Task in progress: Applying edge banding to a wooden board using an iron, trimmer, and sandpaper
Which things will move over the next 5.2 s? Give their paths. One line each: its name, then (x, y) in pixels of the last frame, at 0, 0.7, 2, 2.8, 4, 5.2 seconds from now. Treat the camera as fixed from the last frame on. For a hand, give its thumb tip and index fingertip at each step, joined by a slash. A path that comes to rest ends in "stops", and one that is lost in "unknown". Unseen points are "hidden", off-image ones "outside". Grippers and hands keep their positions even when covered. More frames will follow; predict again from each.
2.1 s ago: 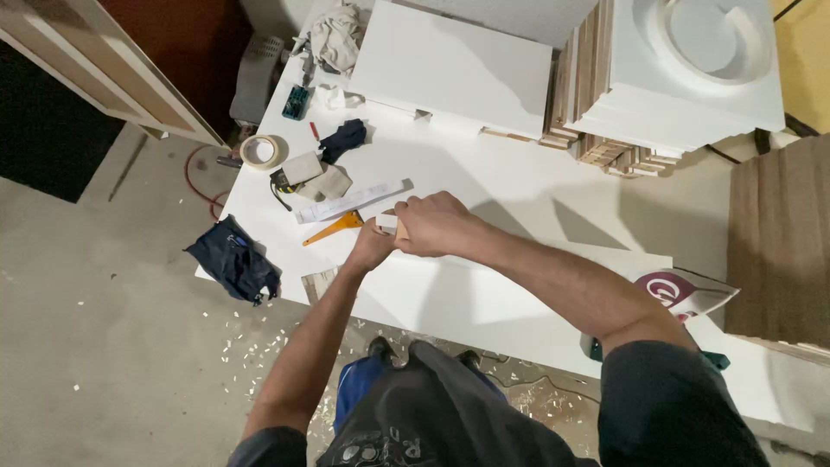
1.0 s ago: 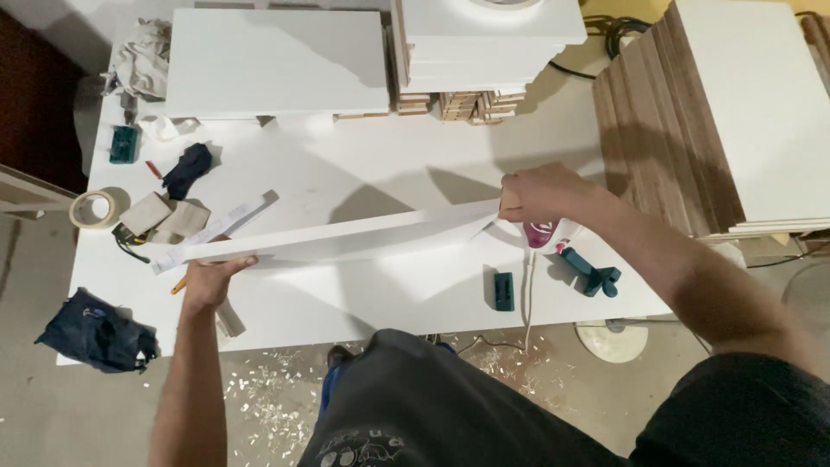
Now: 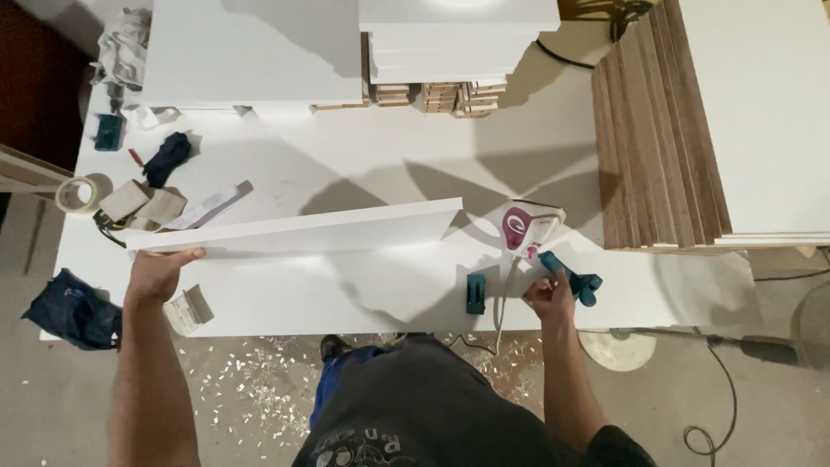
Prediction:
white laminated board: (303, 230) (306, 228) (273, 240) (271, 238) (294, 229) (281, 221)
large teal end cutter: (573, 279) (588, 272) (139, 235) (134, 236) (230, 187) (425, 198)
left hand: (203, 251)/(194, 239) (210, 257)/(194, 241) (170, 255)/(158, 243) (111, 213)/(142, 226) (251, 146)/(290, 152) (456, 177)/(455, 170)
right hand: (558, 267)/(556, 280) (563, 251)/(573, 257) (175, 253)/(155, 232) (167, 255)/(179, 229) (414, 214)/(427, 192) (421, 216)/(433, 203)

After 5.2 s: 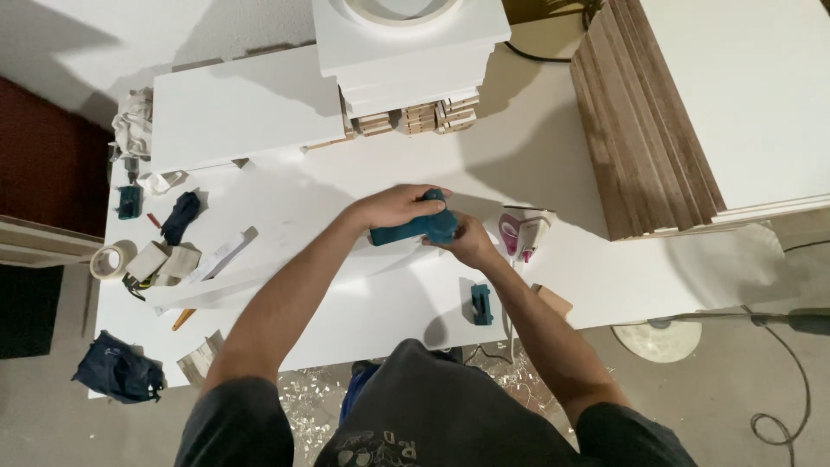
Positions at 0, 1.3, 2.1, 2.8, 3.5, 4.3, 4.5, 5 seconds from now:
white laminated board: (292, 267) (292, 277) (291, 275) (291, 266) (311, 318) (338, 316) stops
large teal end cutter: (421, 227) (435, 218) (600, 287) (571, 289) stops
small dark teal edge trimmer: (481, 304) (481, 304) (481, 304) (481, 304) (481, 304) (481, 304) (481, 304) (438, 341)
left hand: (446, 203)/(447, 194) (428, 246)/(421, 192) (414, 238)/(419, 205) (334, 255)/(341, 221) (274, 347)/(287, 339) (319, 369)/(332, 334) (318, 368)/(336, 330) (318, 362)/(335, 327)
right hand: (424, 242)/(435, 226) (422, 207)/(437, 202) (615, 313)/(623, 292) (418, 318)/(422, 289) (377, 346)/(361, 330) (379, 363)/(378, 382) (462, 343)/(465, 348) (428, 341)/(466, 333)

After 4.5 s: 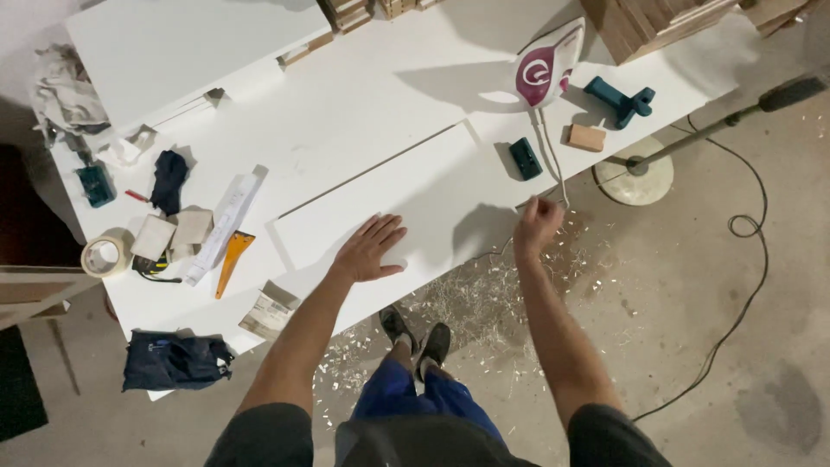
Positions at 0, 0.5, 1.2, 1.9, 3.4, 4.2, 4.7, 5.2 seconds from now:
small wooden block: (586, 137) (586, 137) (586, 137) (586, 137) (586, 137) (580, 141) (483, 262) (384, 339)
small dark teal edge trimmer: (524, 158) (516, 195) (342, 360) (340, 346) (511, 168) stops
left hand: (405, 270)/(406, 231) (398, 270)/(402, 230) (401, 275)/(403, 241) (400, 273)/(405, 240) (403, 270)/(410, 245) (403, 269)/(410, 244) (398, 268)/(407, 246) (316, 248)/(319, 240)
right hand: (533, 197)/(536, 200) (510, 196)/(541, 177) (350, 356)/(365, 346) (345, 338)/(362, 334) (537, 167)/(547, 166) (581, 164)/(589, 131) (460, 274)/(485, 256) (387, 329)/(388, 327)

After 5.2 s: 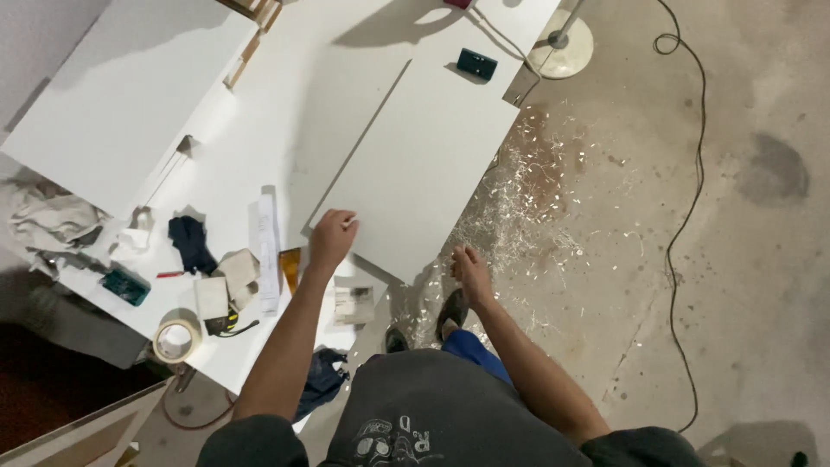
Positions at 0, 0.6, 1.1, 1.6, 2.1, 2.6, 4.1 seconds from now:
small wooden block: (459, 259) (423, 324) (464, 328) (467, 312) (458, 339) (436, 303) (447, 275)
folded sandpaper sheet: (353, 305) (367, 276) (419, 286) (428, 282) (422, 281) (428, 274) (438, 258)
left hand: (356, 222)/(354, 215) (350, 277)/(350, 277) (403, 314)/(399, 314) (400, 297)/(384, 268) (395, 273)/(399, 278) (413, 295)/(423, 264) (440, 268)/(437, 258)
right hand: (457, 249)/(456, 250) (429, 301)/(411, 304) (486, 311)/(452, 290) (482, 321)/(455, 291) (441, 352)/(437, 308) (423, 310)/(432, 272) (431, 279)/(434, 253)

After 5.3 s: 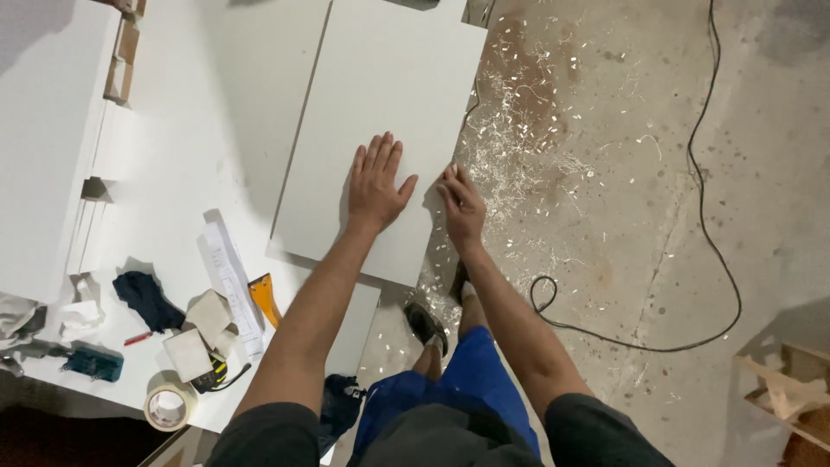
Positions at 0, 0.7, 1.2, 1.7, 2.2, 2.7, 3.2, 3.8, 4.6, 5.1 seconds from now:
folded sandpaper sheet: (451, 171) (445, 218) (474, 98) (496, 28) (470, 110) (422, 271) (438, 206) (490, 41) (437, 209) (408, 286)
right hand: (440, 186)/(441, 177) (434, 232)/(434, 220) (464, 106)/(466, 97) (479, 34)/(482, 24) (456, 120)/(460, 103) (413, 288)/(414, 276) (429, 222)/(429, 208) (476, 53)/(475, 37) (427, 226)/(426, 213) (399, 304)/(398, 293)

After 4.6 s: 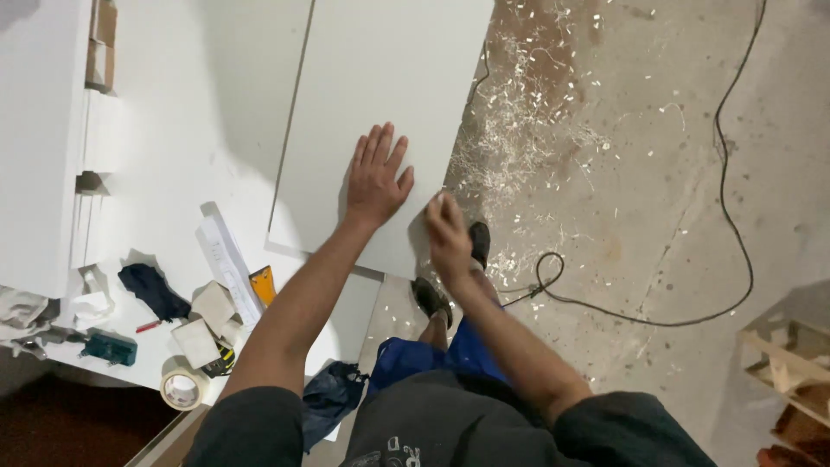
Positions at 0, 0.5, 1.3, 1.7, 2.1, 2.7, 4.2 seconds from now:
folded sandpaper sheet: (440, 198) (410, 274) (347, 299) stops
orange scraper: (263, 287) (263, 287) (253, 282) (401, 292) (404, 296) (427, 225) (541, 98)
left hand: (411, 166)/(405, 137) (408, 168)/(404, 142) (377, 180)/(377, 151) (391, 169)/(373, 149) (391, 169)/(373, 149) (391, 167)/(372, 146) (390, 161)/(376, 141)
right hand: (428, 219)/(427, 206) (399, 297)/(399, 286) (265, 323)/(273, 298) (394, 303)/(390, 297) (401, 299)/(395, 297) (425, 221)/(417, 224) (544, 95)/(542, 94)

